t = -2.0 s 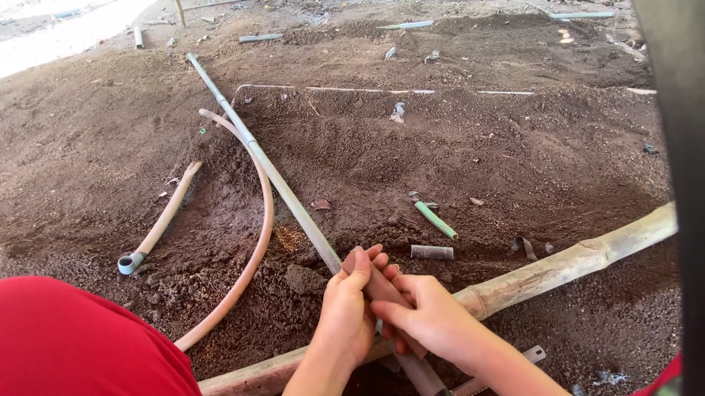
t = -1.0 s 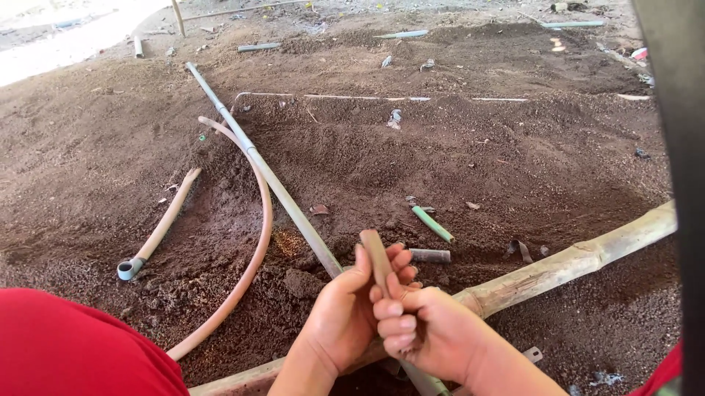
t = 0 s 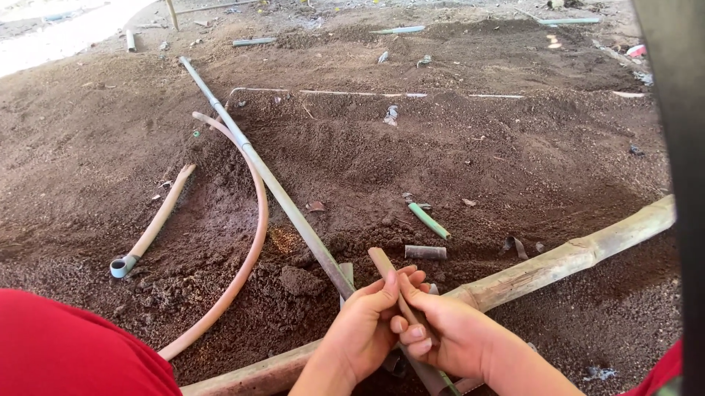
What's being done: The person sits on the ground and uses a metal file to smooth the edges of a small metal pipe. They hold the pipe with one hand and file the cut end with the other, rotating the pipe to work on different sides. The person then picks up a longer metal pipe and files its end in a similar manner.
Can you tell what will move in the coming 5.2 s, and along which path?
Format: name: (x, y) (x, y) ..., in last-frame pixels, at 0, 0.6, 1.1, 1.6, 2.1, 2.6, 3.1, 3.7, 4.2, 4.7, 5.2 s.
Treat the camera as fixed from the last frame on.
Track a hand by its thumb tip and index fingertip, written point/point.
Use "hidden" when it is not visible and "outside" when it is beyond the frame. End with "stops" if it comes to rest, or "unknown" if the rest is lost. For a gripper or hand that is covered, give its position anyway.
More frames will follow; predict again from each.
short brown pipe piece: (399, 291) (405, 295) (404, 307) (402, 308) (408, 316) (388, 319) (372, 309) (356, 293) (359, 334) (360, 324) (365, 310)
left hand: (393, 274)/(414, 272) (403, 277)/(413, 269) (400, 286)/(409, 286) (384, 280)/(399, 280) (392, 280)/(406, 274) (361, 270)/(381, 267) (340, 283)/(367, 280) (333, 283)/(362, 283) (329, 266)/(354, 271) (327, 262)/(352, 280) (347, 284)/(356, 281)
right hand: (403, 278)/(393, 306) (409, 282)/(408, 322) (404, 281)/(393, 326) (401, 284)/(403, 328) (404, 290)/(388, 319) (384, 318)/(371, 336) (373, 326)/(367, 347) (371, 341)/(360, 340) (368, 331)/(349, 367) (368, 339)/(361, 357) (388, 335)/(385, 344)

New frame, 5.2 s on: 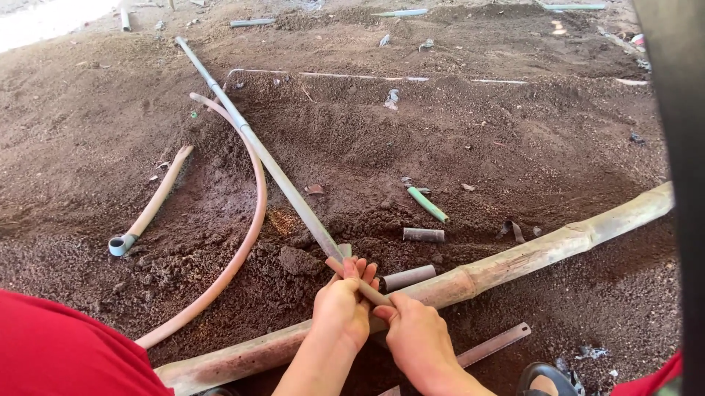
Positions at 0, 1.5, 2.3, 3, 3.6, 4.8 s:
short brown pipe piece: (366, 289) (409, 323) (411, 342) (395, 337) (393, 337) (380, 325)
left hand: (348, 264)/(357, 262) (389, 281)/(402, 279) (338, 285)/(351, 289) (330, 235)/(347, 246) (326, 241)/(342, 242) (317, 236)/(343, 241)
right hand: (388, 313)/(385, 323) (397, 313)/(395, 328) (406, 321)/(389, 339) (390, 305)/(370, 326) (386, 299)/(360, 316) (377, 341)/(378, 361)

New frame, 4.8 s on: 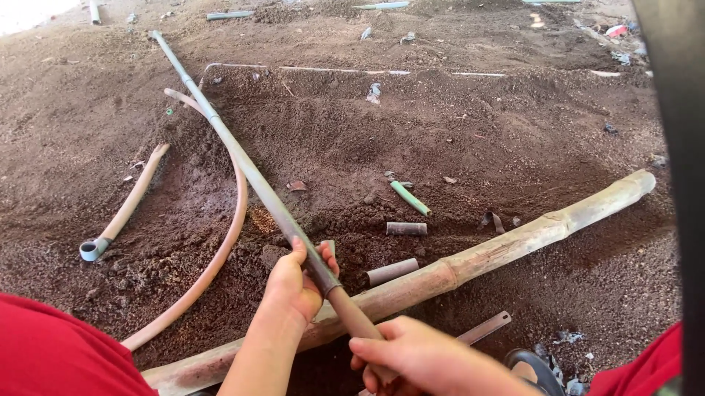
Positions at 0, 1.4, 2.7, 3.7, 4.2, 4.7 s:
short brown pipe piece: (359, 327) (361, 311) (346, 290) (344, 288) (342, 288) (344, 282)
gray pipe with dark band: hidden (392, 370) (394, 341) (392, 340) (387, 339) (404, 355)
left hand: (295, 238)/(321, 243) (290, 263)/(333, 251) (272, 248)/(329, 260) (277, 240)/(325, 254) (281, 239)/(327, 256) (289, 240)/(338, 259)
right hand: (357, 344)/(358, 363) (386, 381)/(390, 374) (387, 373)/(363, 328) (381, 367)/(359, 324) (379, 368)/(361, 321) (368, 333)/(362, 337)

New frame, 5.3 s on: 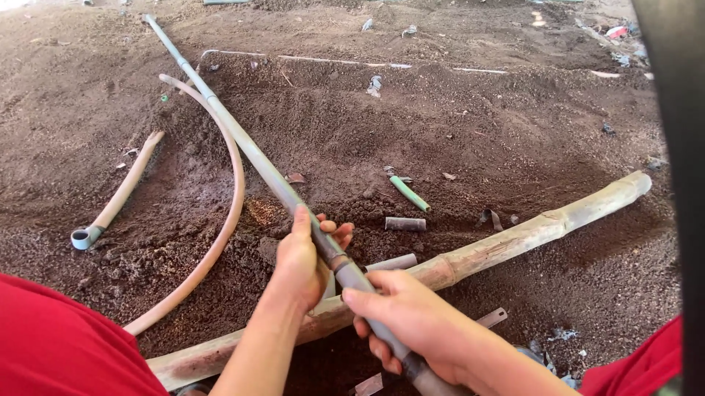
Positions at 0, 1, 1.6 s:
long gray jointed pipe: (236, 132) (235, 126) (235, 96)
gray pipe with dark band: (399, 350) (375, 330) (393, 280)
left hand: (297, 209)/(323, 216) (295, 212)/(320, 220) (321, 202)/(352, 198)
right hand: (352, 294)/(356, 307) (416, 387)/(389, 373) (398, 217)/(363, 264)

